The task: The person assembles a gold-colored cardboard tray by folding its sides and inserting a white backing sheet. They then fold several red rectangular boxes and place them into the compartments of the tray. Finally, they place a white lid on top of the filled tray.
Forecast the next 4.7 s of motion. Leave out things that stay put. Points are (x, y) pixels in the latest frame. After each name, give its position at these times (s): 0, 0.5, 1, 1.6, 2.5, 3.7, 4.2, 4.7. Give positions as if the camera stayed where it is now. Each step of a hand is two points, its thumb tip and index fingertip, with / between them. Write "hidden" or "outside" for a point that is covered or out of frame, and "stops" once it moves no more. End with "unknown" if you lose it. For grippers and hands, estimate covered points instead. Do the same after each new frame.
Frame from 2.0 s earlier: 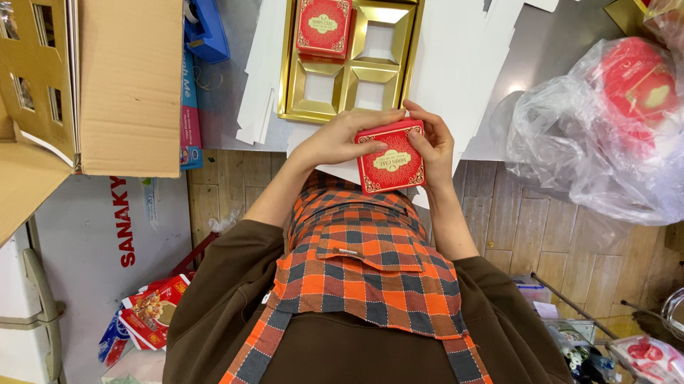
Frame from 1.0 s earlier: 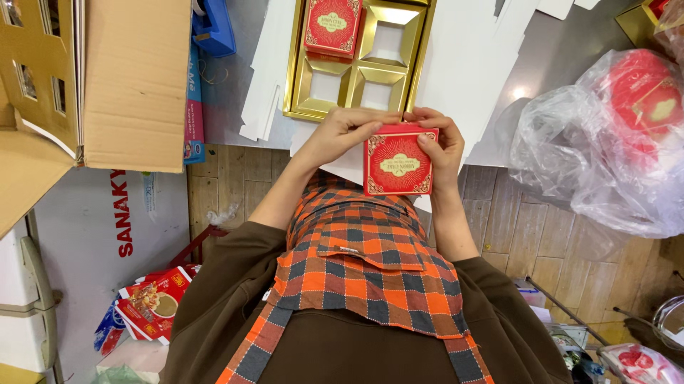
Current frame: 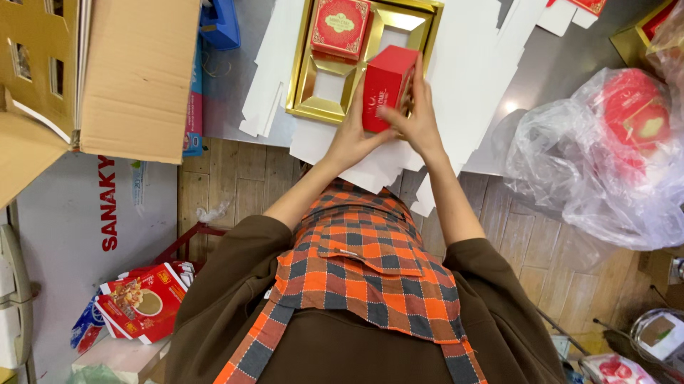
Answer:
red mooncake box: (389, 87) (396, 37) (394, 32) (394, 32) (390, 39) (398, 48) stops
red mooncake box: (577, 6) (577, 6) (577, 6) (577, 6) (577, 6) (577, 40) (614, 32) (538, 109)
left hand: (395, 134)/(362, 76) (365, 107)/(369, 77) (367, 110)/(374, 90) (392, 92)/(391, 89) (389, 83)/(387, 78) (394, 131)/(397, 122) (411, 122)/(409, 99) (447, 103)/(433, 67)
right hand: (379, 116)/(420, 56) (399, 66)/(387, 23) (395, 66)/(387, 19) (380, 62)/(381, 17) (376, 65)/(380, 17) (535, 81)/(585, 82) (561, 81)/(606, 76) (502, 158)/(552, 139)

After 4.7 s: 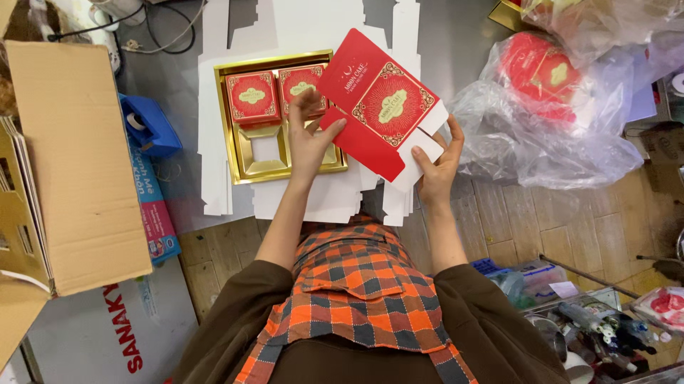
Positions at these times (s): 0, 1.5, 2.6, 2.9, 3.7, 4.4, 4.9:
red mooncake box: (383, 109) (334, 228) (315, 184) (315, 206) (310, 214) (313, 218) (310, 224)
left hand: (342, 122)/(318, 98) (365, 215)/(335, 193) (330, 170)/(307, 131) (324, 168)/(306, 176) (325, 173)/(315, 168) (326, 179)/(329, 157) (314, 171)/(322, 156)
right hand: (413, 148)/(449, 116) (374, 202)/(332, 173) (347, 173)/(373, 128) (360, 171)/(356, 142) (352, 166)/(368, 132) (356, 163)/(361, 136) (350, 174)/(347, 144)

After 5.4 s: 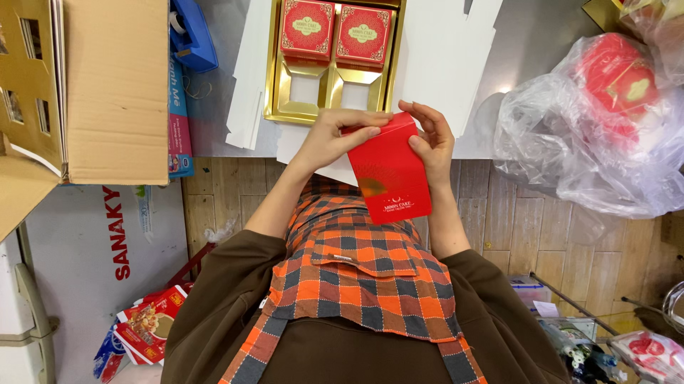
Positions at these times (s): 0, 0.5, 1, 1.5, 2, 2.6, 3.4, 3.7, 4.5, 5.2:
red mooncake box: (389, 169) (387, 125) (387, 138) (381, 148) (379, 149) (377, 156) (379, 157) (382, 156) (365, 138) (354, 87)
left hand: (376, 133)/(386, 117) (351, 105)/(354, 70) (362, 151)/(360, 84) (361, 119)/(347, 105) (375, 132)/(372, 127) (365, 117)/(374, 107) (364, 125)/(377, 115) (378, 154)/(391, 112) (368, 144)/(345, 90) (340, 96)/(327, 92)
right hand: (412, 136)/(415, 105) (412, 139)/(423, 124) (413, 135)/(438, 87) (407, 133)/(420, 103) (401, 139)/(429, 97) (401, 144)/(413, 102) (401, 137)/(406, 99) (405, 135)/(404, 103) (436, 114)/(418, 89) (371, 111)/(354, 65)

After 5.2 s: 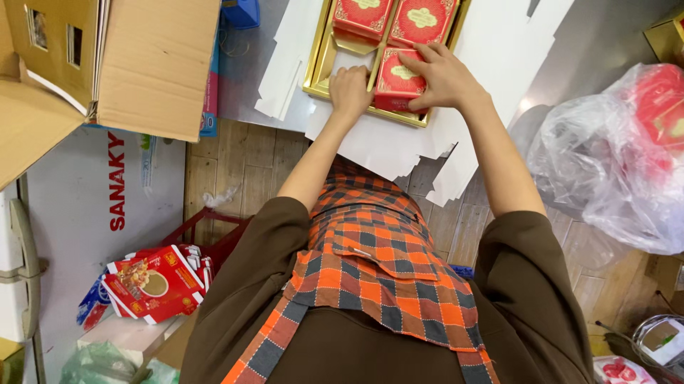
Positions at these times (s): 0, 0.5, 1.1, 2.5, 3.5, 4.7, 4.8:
clear plastic bag: (609, 165) (609, 165) (609, 165) (620, 182) (576, 170) (505, 203) (504, 195)
stack of flat red box blanks: (660, 112) (660, 112) (660, 112) (627, 113) (597, 130) (520, 199) (531, 206)
left hand: (379, 85)/(367, 78) (369, 96)/(369, 82) (367, 89)/(364, 73) (415, 83)/(413, 42) (412, 81)/(412, 40) (486, 115)/(489, 83) (478, 108)/(483, 78)
right hand: (412, 106)/(404, 54) (394, 102)/(400, 52) (382, 107)/(388, 59) (605, 133)/(634, 123) (547, 161)/(603, 148) (508, 248)/(514, 204) (512, 262)/(520, 213)

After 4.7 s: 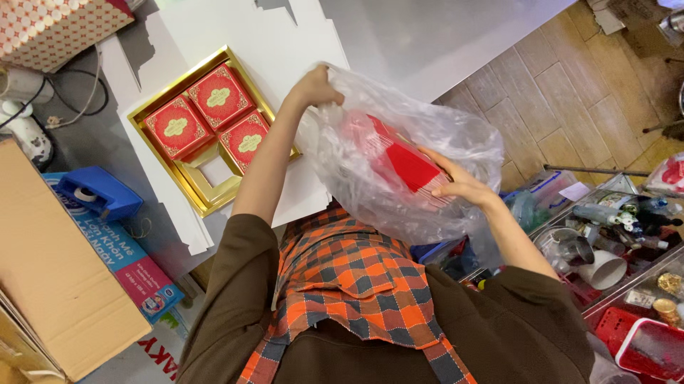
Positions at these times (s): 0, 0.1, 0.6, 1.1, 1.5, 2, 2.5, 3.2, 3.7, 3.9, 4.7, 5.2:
clear plastic bag: (404, 160) (394, 157) (381, 106) (377, 95) (377, 95) (377, 95) (377, 95) (379, 99) (382, 97) (383, 107) (381, 90) (382, 88)
stack of flat red box blanks: (400, 156) (404, 160) (383, 90) (374, 76) (371, 80) (367, 80) (362, 77) (355, 92) (358, 94) (358, 110) (363, 87) (367, 59)
left hand: (341, 100)/(328, 71) (332, 99)/(321, 71) (311, 61)/(304, 31) (380, 102)/(367, 84) (380, 97)/(374, 81) (334, 89)/(324, 79) (342, 106)/(325, 105) (328, 33)/(322, 44) (342, 41)/(331, 50) (371, 57)/(357, 46) (362, 107)/(369, 58) (354, 103)/(352, 83)
right hand: (435, 195)/(421, 148) (442, 207)/(426, 154) (387, 154)/(418, 105) (382, 134)/(406, 83) (377, 135)/(406, 87) (378, 132)/(414, 87) (377, 138)/(410, 84) (381, 151)/(401, 91) (390, 148)/(398, 89) (394, 151)/(389, 93) (382, 144)/(407, 86) (324, 164)/(320, 153)

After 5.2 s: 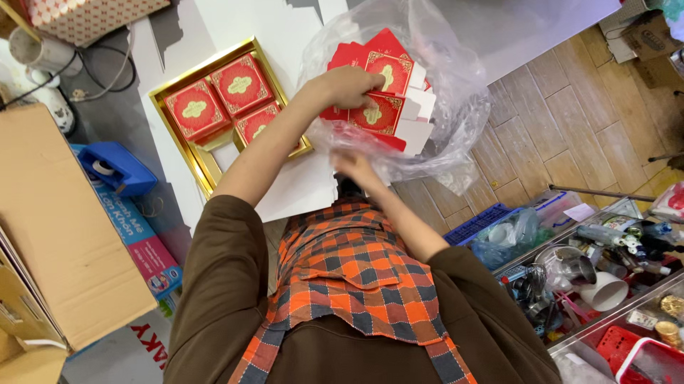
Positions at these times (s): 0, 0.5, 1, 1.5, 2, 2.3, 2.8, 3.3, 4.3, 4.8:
clear plastic bag: (401, 96) (469, 68) (473, 52) stops
stack of flat red box blanks: (390, 66) (445, 26) (453, 17) stops
small bunch of flat red box blanks: (376, 115) (292, 64) (333, 110) (329, 115) (269, 134) stops
red mooncake box: hidden hidden (342, 99) (338, 103) (327, 103) (318, 127) (322, 147) (334, 162) (312, 144) (315, 175)
left hand: (373, 106)/(373, 87) (268, 58)/(264, 43) (310, 101)/(316, 98) (331, 125)/(297, 108) (301, 103)/(294, 102) (293, 124)/(287, 125) (305, 149)/(291, 139) (327, 221)/(319, 133) (293, 151)/(282, 135) (286, 156)/(282, 150)
right hand: (336, 163)/(333, 151) (419, 86)/(447, 69) (390, 105)/(389, 92) (385, 100)/(383, 89) (353, 104)/(356, 78) (342, 128)/(352, 108) (336, 163)/(324, 146) (345, 171)/(334, 159) (331, 153)/(333, 112) (328, 147)/(323, 132)

